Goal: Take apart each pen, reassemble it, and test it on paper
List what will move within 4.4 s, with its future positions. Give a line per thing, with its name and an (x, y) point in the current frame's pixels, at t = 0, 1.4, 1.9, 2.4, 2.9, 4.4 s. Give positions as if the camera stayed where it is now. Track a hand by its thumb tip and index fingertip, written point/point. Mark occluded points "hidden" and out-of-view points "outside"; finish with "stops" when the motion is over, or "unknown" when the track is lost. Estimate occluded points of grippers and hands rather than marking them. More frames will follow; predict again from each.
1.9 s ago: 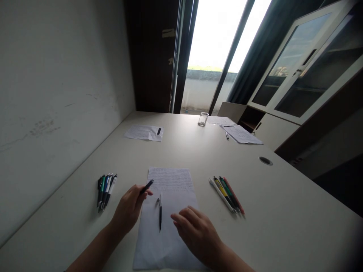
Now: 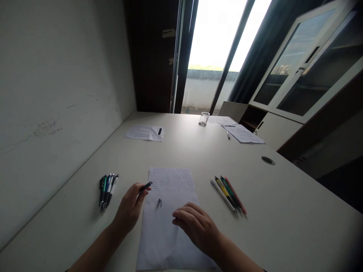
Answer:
dark pen barrel: (144, 187) (154, 196) (155, 196) (155, 195) (157, 200) (152, 193)
pen ink refill: (175, 218) (184, 195) (183, 195) (183, 194) (173, 202) (167, 188)
left hand: (145, 192)/(148, 190) (151, 198)/(156, 200) (151, 199)/(157, 200) (151, 198)/(156, 200) (155, 202)/(161, 200) (150, 197)/(155, 195)
right hand: (178, 222)/(173, 216) (198, 198)/(198, 196) (198, 197)/(197, 194) (198, 196)/(197, 193) (179, 206)/(178, 201) (165, 201)/(162, 200)

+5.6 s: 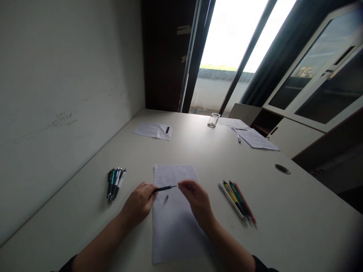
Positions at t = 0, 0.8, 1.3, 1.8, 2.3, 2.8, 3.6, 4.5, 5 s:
small pen spring: (178, 185) (174, 190) (174, 189) (174, 191) (174, 190) (174, 190) (173, 193) hidden hidden
right hand: (181, 186)/(180, 186) (177, 190)/(177, 191) (177, 191)/(177, 191) (176, 192)/(178, 192) (177, 192)/(178, 192) (178, 192)/(177, 191) (176, 194)/(176, 195) (174, 197)/(171, 191) (171, 200)/(169, 202)

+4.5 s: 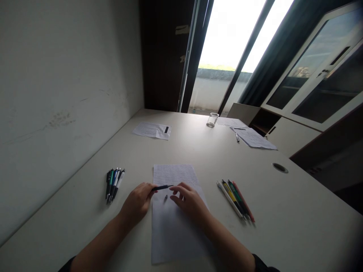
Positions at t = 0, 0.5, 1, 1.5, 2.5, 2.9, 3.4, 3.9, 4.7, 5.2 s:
dark pen barrel: (158, 188) (159, 189) (158, 188) (158, 189) (159, 190) (160, 191) (162, 193) (164, 196) stops
metal pen tip cone: (166, 199) (166, 199) (166, 199) (168, 199) (175, 188) (173, 190) (173, 192) (175, 194) (177, 197) (179, 199)
left hand: (154, 192)/(160, 190) (155, 193)/(161, 191) (154, 192)/(160, 191) (154, 192)/(160, 192) (153, 194)/(160, 192) (153, 194)/(161, 192) (153, 197)/(163, 193) (158, 200)/(165, 195) stops
right hand: (173, 197)/(170, 191) (171, 200)/(168, 202) (171, 200)/(169, 197) (169, 201)/(167, 201) (176, 190)/(175, 188) (175, 191)/(173, 190) (174, 193)/(173, 193) (176, 191)/(178, 200) (177, 198)/(177, 199) (175, 205)/(174, 195)

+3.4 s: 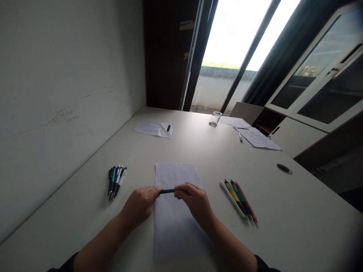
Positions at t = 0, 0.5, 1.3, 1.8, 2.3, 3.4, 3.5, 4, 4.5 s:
dark pen barrel: (164, 191) (166, 194) (167, 195) (168, 197) (168, 198) (169, 199) (169, 199) (172, 201) (186, 204)
metal pen tip cone: (176, 190) (178, 192) (179, 196) (181, 197) hidden hidden hidden hidden hidden
left hand: (155, 195)/(165, 191) (160, 198)/(167, 193) (159, 199)/(167, 195) (159, 199)/(168, 195) (159, 200)/(168, 195) (159, 198)/(168, 195) (159, 198)/(169, 195) (161, 200)/(171, 196) (171, 193)/(168, 188)
right hand: (177, 191)/(176, 191) (178, 190)/(181, 199) (180, 197)/(179, 198) (177, 203)/(177, 194) (180, 199)/(181, 204) (180, 201)/(182, 208) (181, 201)/(183, 211) (181, 205)/(179, 208) (194, 215)/(191, 212)

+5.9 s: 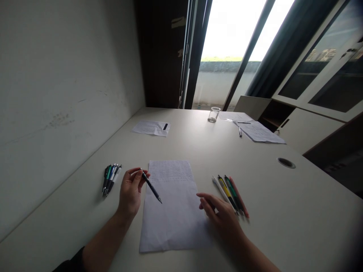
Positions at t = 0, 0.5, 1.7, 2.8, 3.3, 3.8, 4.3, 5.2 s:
dark pen barrel: (150, 186) (150, 187) hidden (203, 185) stops
metal pen tip cone: (161, 202) (160, 203) hidden (186, 189) stops
handwritten test sheet of paper: (172, 202) (172, 202) (170, 201) (163, 207) stops
left hand: (141, 172)/(139, 170) (142, 171)/(140, 170) (181, 222)/(189, 206) (184, 221)/(190, 199) (182, 218)/(189, 199) stops

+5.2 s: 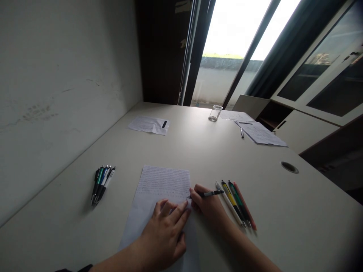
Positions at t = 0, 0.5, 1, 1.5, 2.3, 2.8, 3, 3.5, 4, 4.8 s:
dark pen barrel: (208, 194) (217, 191) (216, 186) (216, 188) (241, 188) (246, 192) (243, 195) (242, 196) (247, 202) (247, 202)
metal pen tip cone: (189, 197) (199, 198) (209, 212) (211, 215) hidden hidden hidden hidden hidden hidden
right hand: (190, 189)/(195, 202) (203, 184)/(206, 195) (207, 186)/(219, 172) (209, 188)/(220, 173) (237, 193)/(240, 179) (244, 197)/(244, 186) (243, 198)/(241, 187) (246, 195)/(242, 187) (249, 195)/(246, 187) (250, 196)/(246, 187)

